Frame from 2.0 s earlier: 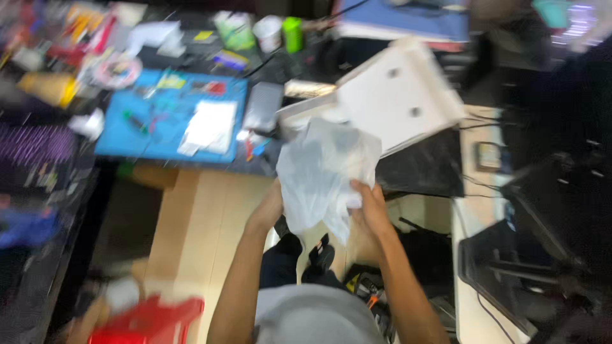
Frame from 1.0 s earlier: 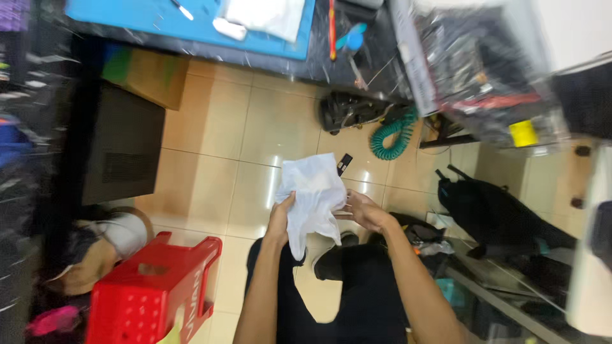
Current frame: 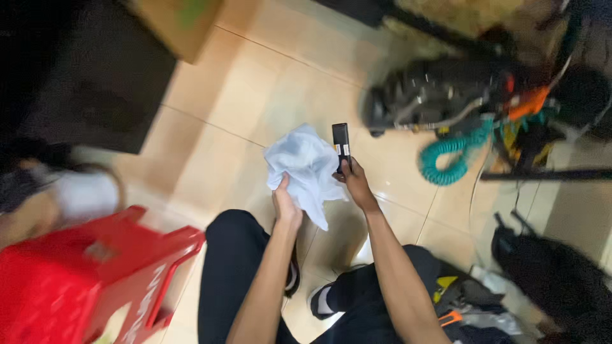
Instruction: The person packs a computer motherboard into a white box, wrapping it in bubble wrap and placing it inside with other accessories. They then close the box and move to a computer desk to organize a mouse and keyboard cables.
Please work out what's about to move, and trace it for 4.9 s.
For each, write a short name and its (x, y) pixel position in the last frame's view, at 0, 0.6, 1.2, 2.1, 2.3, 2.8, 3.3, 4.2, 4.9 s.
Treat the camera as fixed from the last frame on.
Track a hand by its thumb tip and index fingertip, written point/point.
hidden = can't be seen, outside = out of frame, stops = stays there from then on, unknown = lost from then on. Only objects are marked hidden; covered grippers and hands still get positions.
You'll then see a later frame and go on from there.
right hand: (342, 157)/(334, 162) outside unknown

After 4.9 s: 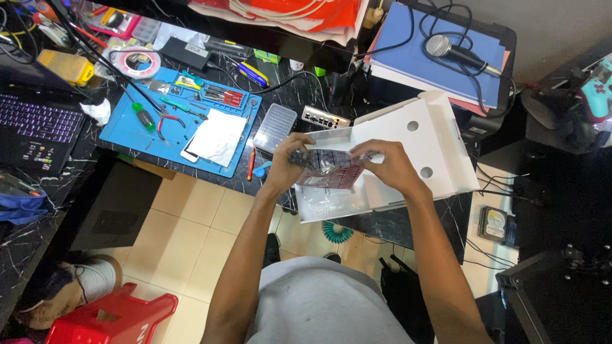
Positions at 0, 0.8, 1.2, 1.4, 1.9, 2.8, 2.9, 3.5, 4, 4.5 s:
motherboard in antistatic bag: (330, 167) (326, 169) (318, 169) (320, 170) (320, 170) (317, 170) (315, 170) (316, 174) (318, 168) (323, 165)
left hand: (309, 161)/(307, 164) (299, 175)/(302, 179) (300, 176)/(301, 177) (292, 195)/(296, 183) (313, 185)/(308, 181) (316, 208)/(315, 205) (315, 203)/(314, 199) (308, 193)/(312, 195) (310, 177)/(301, 176) (322, 215)/(309, 185)
right hand: (358, 167)/(349, 158) (329, 185)/(340, 153) (328, 181)/(333, 158) (328, 182)/(335, 158) (323, 184)/(334, 159) (321, 182)/(334, 162) (322, 181)/(334, 162) (348, 188)/(338, 169) (342, 184)/(342, 183) (343, 212)/(338, 198)

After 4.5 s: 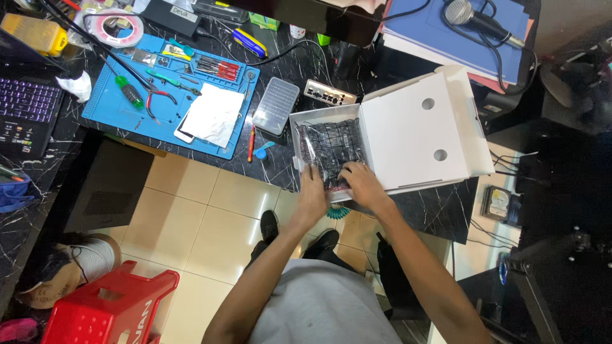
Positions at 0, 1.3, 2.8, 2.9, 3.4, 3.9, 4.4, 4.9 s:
motherboard in antistatic bag: (334, 151) (317, 142) (317, 142) hidden hidden hidden hidden hidden
white cardboard insert with two holes: (413, 131) (413, 131) (347, 139) (336, 146) (333, 153) stops
metal I/O shield plate: (330, 94) (324, 145) hidden hidden hidden hidden hidden hidden
left hand: (327, 200)/(314, 168) (290, 177)/(287, 152) (332, 195)/(305, 172) (322, 199)/(296, 175) (322, 205)/(304, 177) (320, 203)/(306, 179) (317, 202)/(312, 190) (331, 191)/(316, 149)
right hand: (347, 195)/(342, 180) (341, 152)/(340, 148) (369, 183)/(394, 160) (357, 185)/(378, 161) (356, 203)/(365, 166) (362, 200)/(367, 164) (355, 196)/(357, 177) (328, 178)/(326, 143)

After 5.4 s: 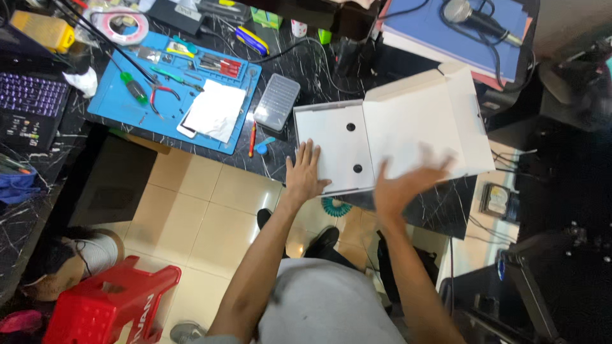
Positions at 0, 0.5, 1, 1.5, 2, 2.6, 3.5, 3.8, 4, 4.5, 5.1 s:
white QWERTY motherboard box: (334, 148) (357, 152) (373, 146) (367, 151) (364, 155) (365, 153) (377, 155) (374, 153) (378, 150) (380, 154) (381, 155)
left hand: (331, 187)/(318, 151) (366, 204)/(342, 165) (345, 143)/(322, 109) (326, 144)/(325, 129) (310, 177)/(323, 166) (318, 161)/(316, 148) (357, 109)/(350, 107) (387, 178)/(384, 159) (388, 174)/(386, 154) (381, 171)/(376, 165) (371, 155)/(390, 147)
right hand: (390, 158)/(437, 157) (437, 161)/(452, 157) (446, 165)/(445, 151) (402, 207)/(404, 180) (386, 217)/(390, 185) (375, 212)/(401, 192) (412, 165)/(429, 142) (398, 165)/(402, 150) (403, 162)/(407, 147) (393, 169)/(396, 152) (394, 171)/(391, 155)

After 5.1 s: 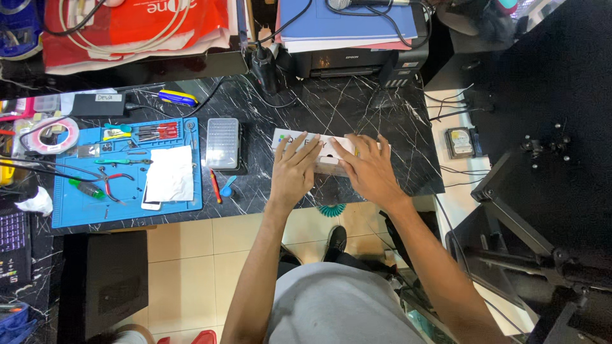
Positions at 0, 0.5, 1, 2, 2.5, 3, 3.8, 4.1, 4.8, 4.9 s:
white QWERTY motherboard box: (329, 154) (330, 152) (331, 153) (330, 151) (330, 152) (330, 154) (356, 139) stops
left hand: (312, 162)/(325, 147) (326, 172)/(335, 160) (328, 170)/(334, 161) (329, 162)/(330, 161) (338, 167)/(334, 139) (332, 171)/(330, 142) (338, 185)/(343, 165) (284, 190)/(268, 180) (232, 198)/(221, 185) (230, 198)/(221, 187)
right hand: (341, 166)/(333, 152) (336, 169)/(335, 151) (336, 170)/(336, 152) (342, 170)/(334, 148) (341, 168)/(335, 150) (342, 171)/(347, 143) (376, 179)/(372, 150) (332, 183)/(334, 160) (249, 196)/(240, 184) (244, 194)/(235, 182)

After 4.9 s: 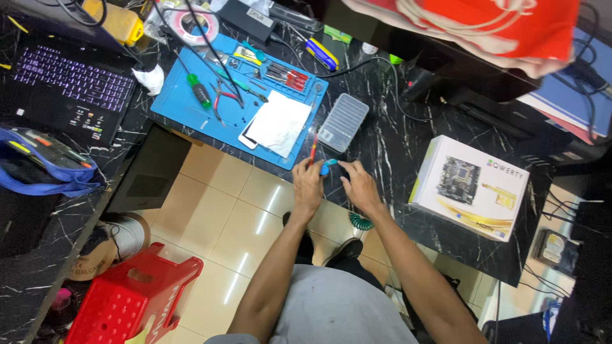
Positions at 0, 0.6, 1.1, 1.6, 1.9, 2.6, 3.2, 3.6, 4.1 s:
small jar with blue lid: (323, 169) (310, 174) (311, 178) (323, 166) (293, 121) (275, 55) (272, 46) stops
left hand: (327, 176)/(326, 162) (316, 179)/(308, 170) (322, 187)/(310, 177) (328, 178)/(323, 163) (291, 132)/(289, 116) (250, 66)/(241, 41) (250, 69)/(248, 49) (256, 76)/(254, 57) (301, 138)/(303, 124)
right hand: (342, 181)/(339, 165) (325, 177)/(327, 175) (332, 178)/(336, 176) (338, 168)/(340, 165) (295, 127)/(299, 116) (262, 56)/(266, 42) (264, 53)/(267, 38) (261, 60)/(267, 41) (336, 142)/(338, 134)

